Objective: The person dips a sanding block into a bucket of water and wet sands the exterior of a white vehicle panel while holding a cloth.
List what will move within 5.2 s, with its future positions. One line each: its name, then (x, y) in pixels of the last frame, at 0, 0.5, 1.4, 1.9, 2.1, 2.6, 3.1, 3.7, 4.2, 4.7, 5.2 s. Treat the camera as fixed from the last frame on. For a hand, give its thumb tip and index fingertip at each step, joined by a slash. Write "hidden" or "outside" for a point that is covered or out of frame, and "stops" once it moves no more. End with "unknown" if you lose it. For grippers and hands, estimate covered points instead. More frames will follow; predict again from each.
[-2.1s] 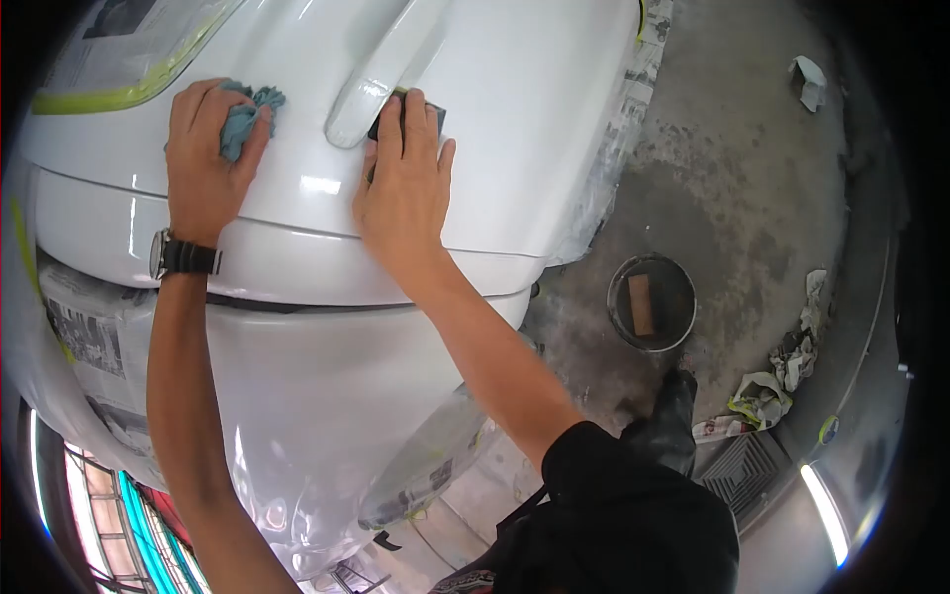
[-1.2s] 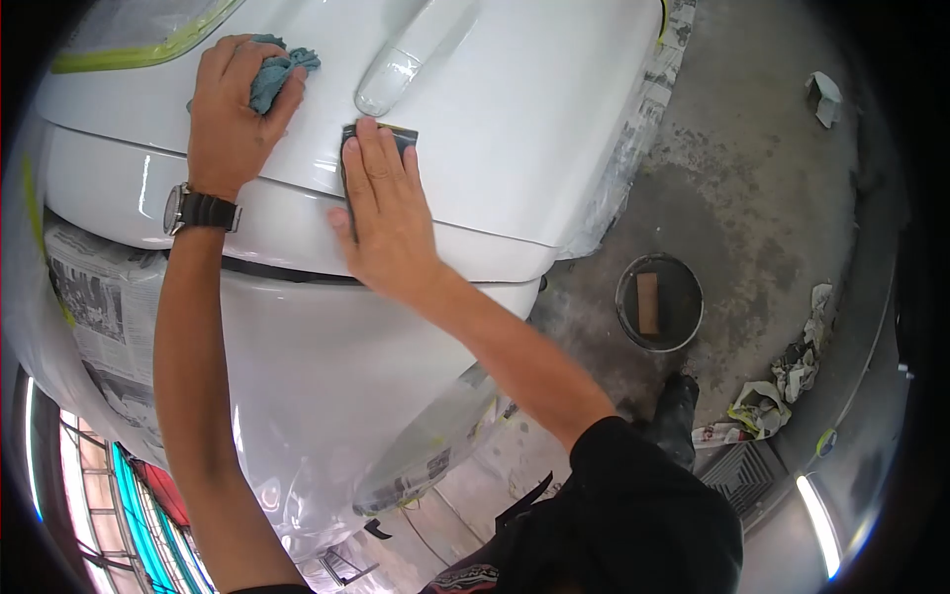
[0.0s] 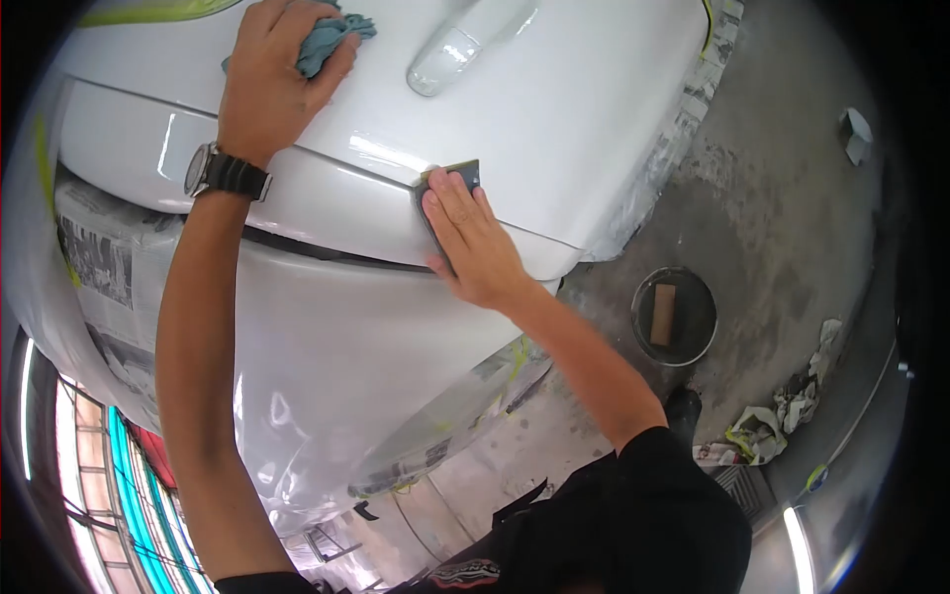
sanding block wrapped in gray sandpaper: (451, 199) (351, 165) (445, 183) (378, 155) (449, 179) (394, 165) (380, 156) (417, 193) (393, 201) (430, 205) (452, 174)
left hand: (348, 35)/(337, 11) (347, 32)/(331, 11) (345, 22)/(331, 4) (345, 25)/(333, 6) (343, 25)/(332, 4) (351, 37)/(327, 19) stops
right hand: (421, 256)/(416, 183) (331, 244)/(315, 159) (426, 235)/(424, 178) (369, 236)/(356, 154) (440, 245)/(435, 167) (380, 242)/(382, 160) (375, 229)/(360, 153) (403, 260)/(402, 189) (369, 270)/(373, 190) (435, 267)/(430, 201) (413, 219)/(442, 146)

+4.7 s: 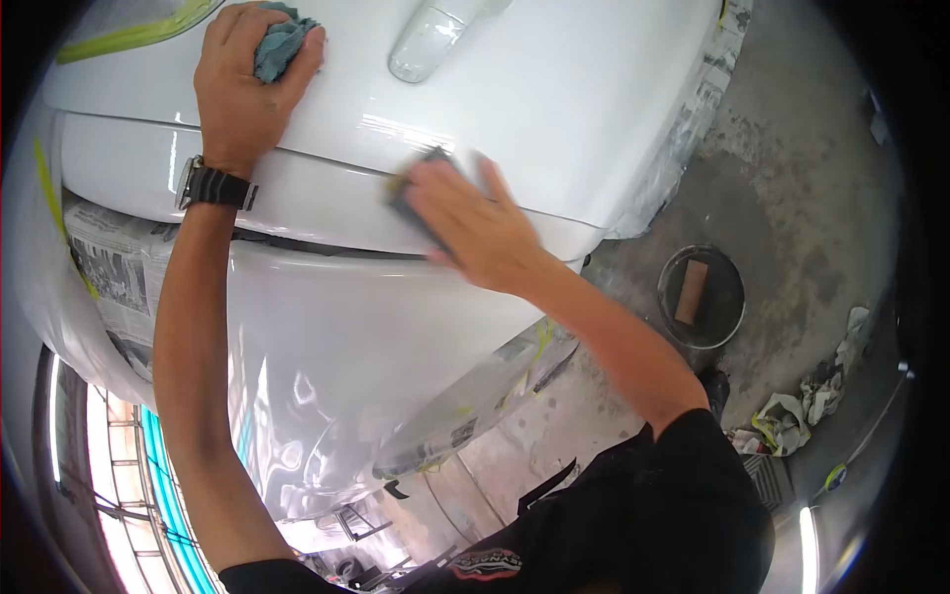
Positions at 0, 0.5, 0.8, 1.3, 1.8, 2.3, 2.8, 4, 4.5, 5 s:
sanding block wrapped in gray sandpaper: (430, 193) (450, 160) (432, 158) (364, 126) (349, 108) (467, 151) (381, 130) (485, 116) (491, 74) (463, 109)
left hand: (320, 28)/(294, 19) (319, 35)/(290, 23) (319, 33)/(291, 19) (317, 32)/(290, 21) (298, 30)/(271, 20) (299, 28)/(278, 23) (299, 34)/(279, 26) (307, 28)/(282, 19) stops
right hand: (441, 257)/(429, 190) (413, 209)/(436, 132) (394, 200)/(429, 129) (332, 171)/(371, 93) (318, 164)/(341, 85) (448, 198)/(452, 126) (411, 137)/(362, 116) (486, 152)/(469, 100) (443, 96)/(486, 42) (428, 132)/(453, 73)

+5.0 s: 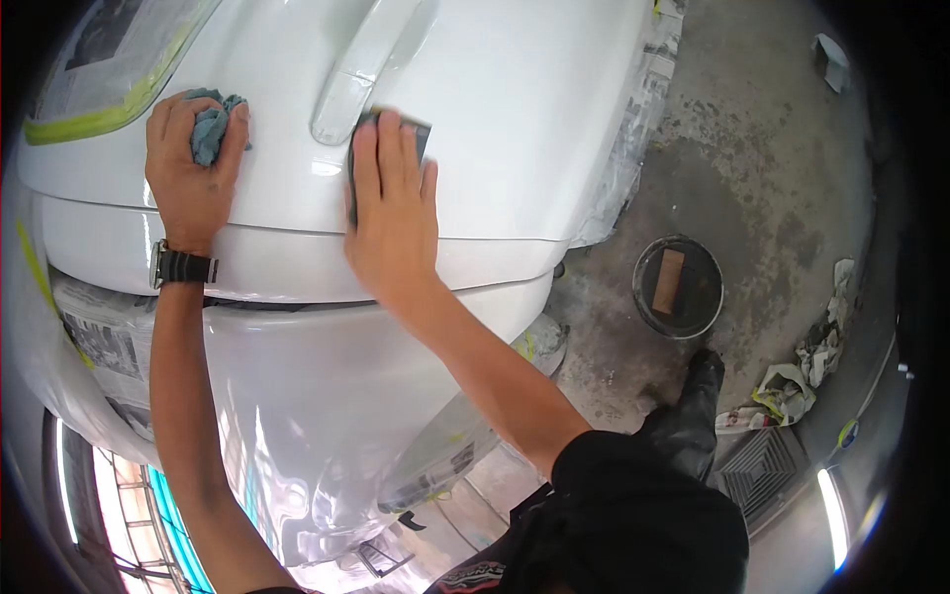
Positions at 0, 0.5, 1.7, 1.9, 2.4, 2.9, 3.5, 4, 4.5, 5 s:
sanding block wrapped in gray sandpaper: (387, 160) (453, 110) (405, 108) (395, 159) (413, 218) (328, 167) (423, 115) (403, 133) (389, 165) (451, 174)
crumpled blue cloth: (212, 126) (212, 127) (218, 142) (217, 143) (220, 130) (229, 148) (231, 138) stops
left hand: (240, 108)/(215, 108) (245, 108)/(220, 105) (249, 118)/(219, 122) (246, 116)/(219, 120) (250, 121)/(244, 69) (250, 170)/(272, 124) (241, 115)/(225, 110) (244, 107)/(225, 108) (245, 104)/(225, 108) (234, 107)/(222, 104)
right hand: (360, 187)/(372, 128) (417, 141)/(444, 85) (365, 129)/(394, 74) (375, 178)/(383, 121) (441, 192)/(409, 173) (339, 185)/(372, 74) (367, 148)/(402, 85) (363, 162)/(377, 105) (342, 201)/(358, 135) (414, 211)/(429, 151)

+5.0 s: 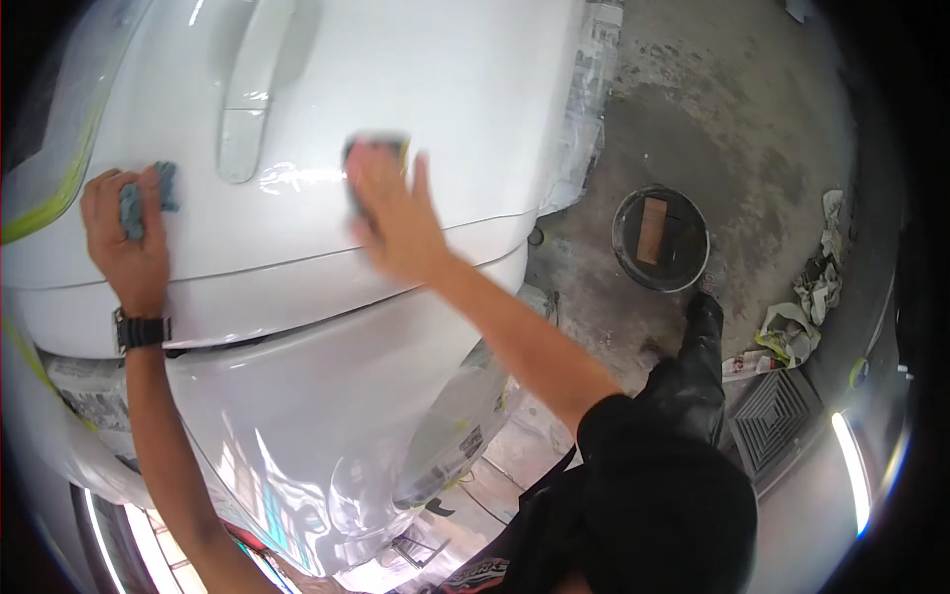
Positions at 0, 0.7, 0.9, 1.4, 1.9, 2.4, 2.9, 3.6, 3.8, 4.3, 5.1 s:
sanding block wrapped in gray sandpaper: (377, 175) (411, 215) (445, 110) (453, 133) (436, 227) (434, 229) (323, 262) (443, 201) (455, 130) (429, 221) (412, 227)
right hand: (347, 222)/(349, 158) (386, 236)/(389, 185) (430, 130)/(430, 88) (428, 155)/(437, 111) (413, 252)/(420, 207) (403, 260)/(420, 210) (298, 325)/(292, 260) (423, 235)/(419, 194) (424, 162)/(439, 117) (412, 261)/(403, 212) (415, 274)/(388, 237)

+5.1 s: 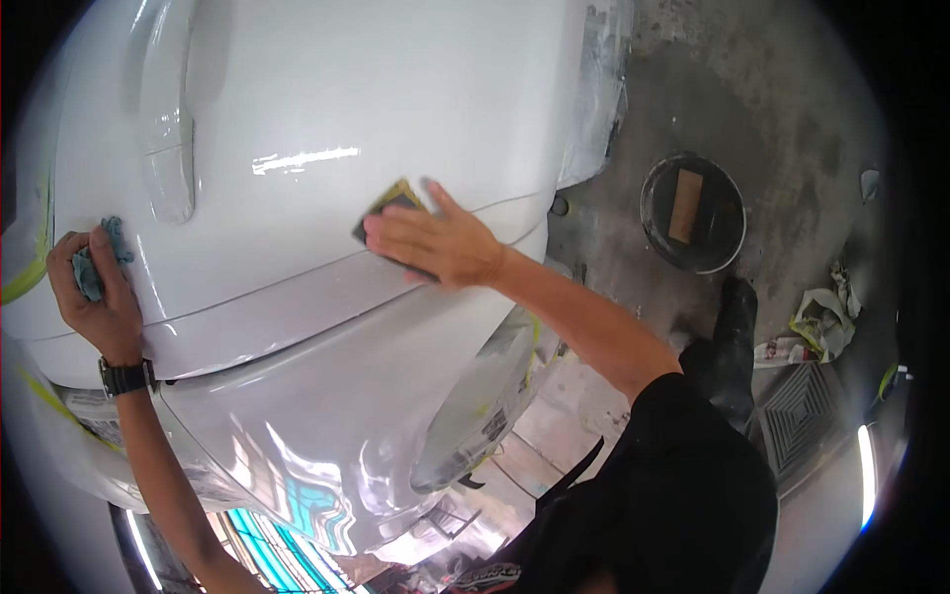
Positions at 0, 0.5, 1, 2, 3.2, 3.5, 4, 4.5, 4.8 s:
sanding block wrapped in gray sandpaper: (398, 226) (404, 116) (323, 222) (354, 60) (291, 120) (298, 50) (265, 159) (242, 132) (347, 175)
right hand: (407, 276)/(368, 241) (394, 171)/(377, 116) (321, 282)/(284, 231) (344, 103)/(324, 46) (275, 163)/(258, 111) (290, 106)/(260, 57) (233, 213)/(228, 143) (214, 181)/(205, 108) (314, 244)/(311, 160)

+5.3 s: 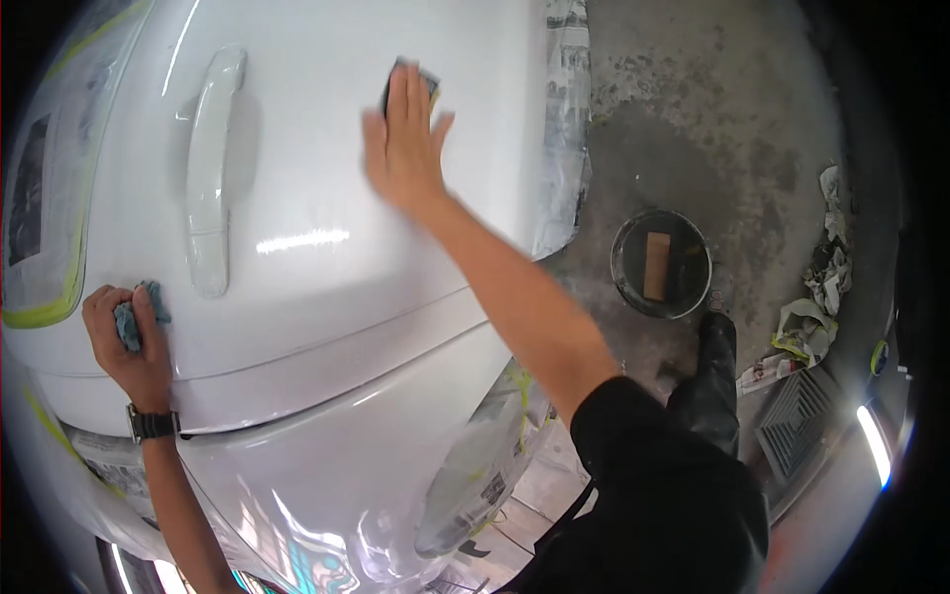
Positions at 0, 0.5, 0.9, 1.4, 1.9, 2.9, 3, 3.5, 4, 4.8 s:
sanding block wrapped in gray sandpaper: (408, 97) (432, 23) (401, 57) (355, 142) (289, 207) (267, 320) (294, 318) (225, 335) (317, 318) (415, 253)
right hand: (372, 120)/(404, 75) (389, 34)/(428, 11) (363, 90)/(392, 42) (345, 193)/(329, 136) (282, 262)/(252, 213) (264, 375)/(239, 319) (269, 370)/(254, 310) (240, 400)/(198, 354) (320, 368)/(276, 347) (382, 289)/(402, 232)

